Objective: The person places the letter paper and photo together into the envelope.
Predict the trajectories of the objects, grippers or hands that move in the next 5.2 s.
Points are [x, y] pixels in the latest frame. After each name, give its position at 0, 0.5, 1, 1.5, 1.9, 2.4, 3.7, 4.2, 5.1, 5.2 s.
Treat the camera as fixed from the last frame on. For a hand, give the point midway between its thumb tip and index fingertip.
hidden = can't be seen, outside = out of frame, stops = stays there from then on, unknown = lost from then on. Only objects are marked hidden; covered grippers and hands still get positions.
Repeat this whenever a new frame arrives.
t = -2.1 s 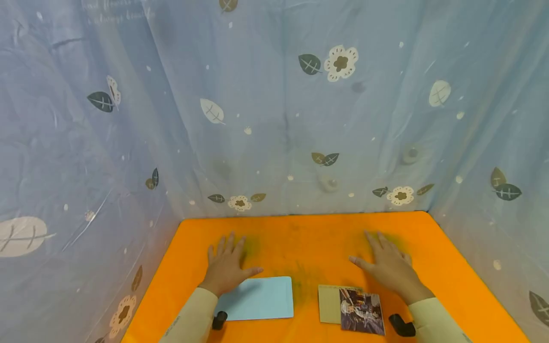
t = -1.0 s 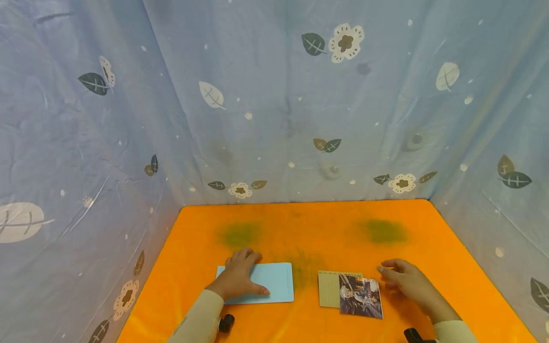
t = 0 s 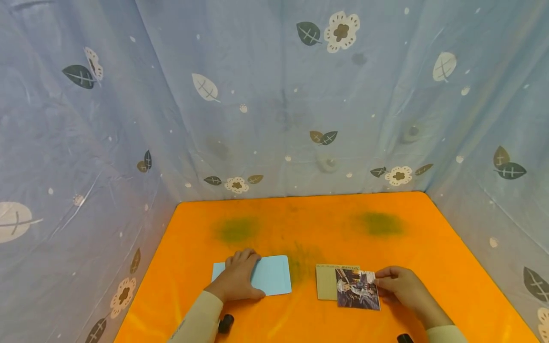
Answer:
dark illustrated photo: [358, 289] [356, 290] [361, 283] [362, 288] [362, 287] [365, 284] [332, 268] [322, 266] [317, 270] [315, 273]
right hand: [377, 280] [374, 284] [380, 274] [379, 275] [378, 280] [380, 276] [348, 259] [339, 260] [334, 264] [331, 266]

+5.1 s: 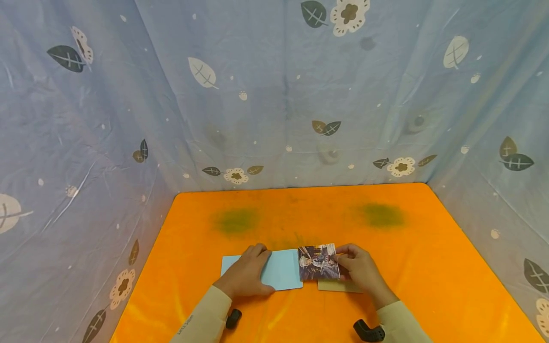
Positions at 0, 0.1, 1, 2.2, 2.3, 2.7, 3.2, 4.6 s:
dark illustrated photo: [318, 263] [316, 266] [314, 267] [301, 270] stops
right hand: [336, 256] [333, 259] [332, 261] [317, 269] [315, 269] [313, 267] [304, 270] [305, 267]

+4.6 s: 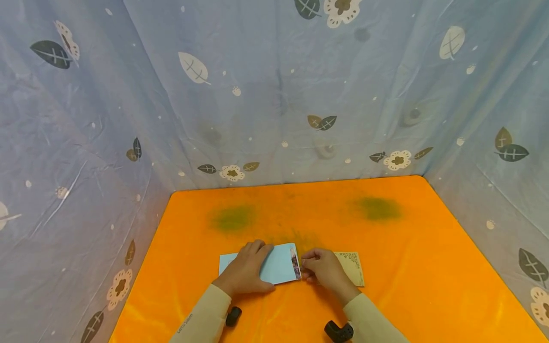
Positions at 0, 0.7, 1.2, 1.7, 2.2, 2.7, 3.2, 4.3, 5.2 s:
right hand: [303, 262] [301, 260] [298, 260] [312, 252] [336, 241] [348, 240] [359, 240] [358, 251] [354, 258]

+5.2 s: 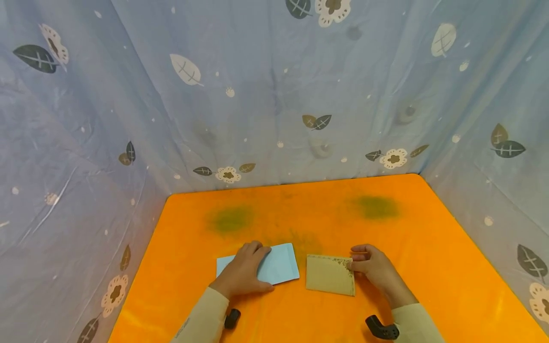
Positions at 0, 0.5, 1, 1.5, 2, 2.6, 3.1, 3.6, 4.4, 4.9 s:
tan letter paper: [330, 274] [331, 276] [336, 271] [344, 268] [346, 270] [347, 265] [345, 269] [343, 268] [339, 257] [329, 251]
right hand: [351, 258] [349, 262] [354, 259] [363, 256] [360, 260] [364, 259] [367, 263] [366, 266] [363, 256] [354, 252]

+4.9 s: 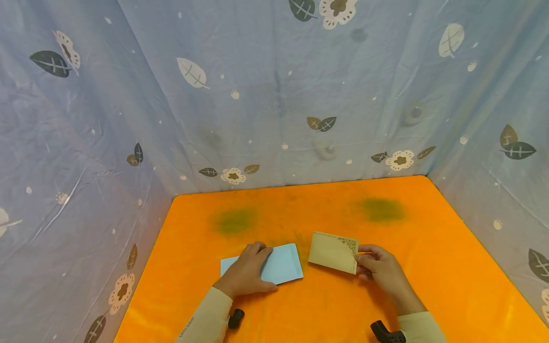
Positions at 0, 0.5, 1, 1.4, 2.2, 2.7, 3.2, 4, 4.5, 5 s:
tan letter paper: [334, 252] [325, 253] [319, 254] [317, 255] [313, 262] [313, 263] [314, 265] [313, 267] [310, 266] [308, 267]
right hand: [359, 254] [349, 255] [342, 255] [340, 257] [335, 263] [334, 264] [335, 265] [332, 264] [328, 262] [324, 263]

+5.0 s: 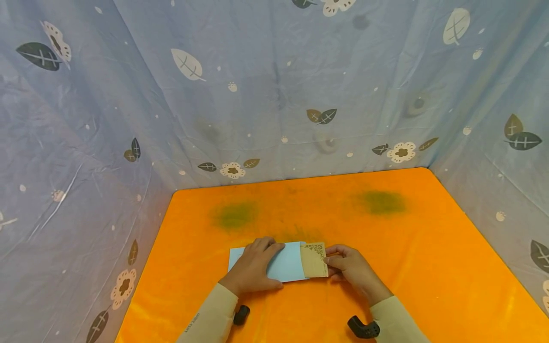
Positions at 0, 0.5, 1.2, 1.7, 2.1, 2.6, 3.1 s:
right hand: [325, 258] [320, 258] [316, 260] [314, 261] [313, 262] [312, 262] [324, 253]

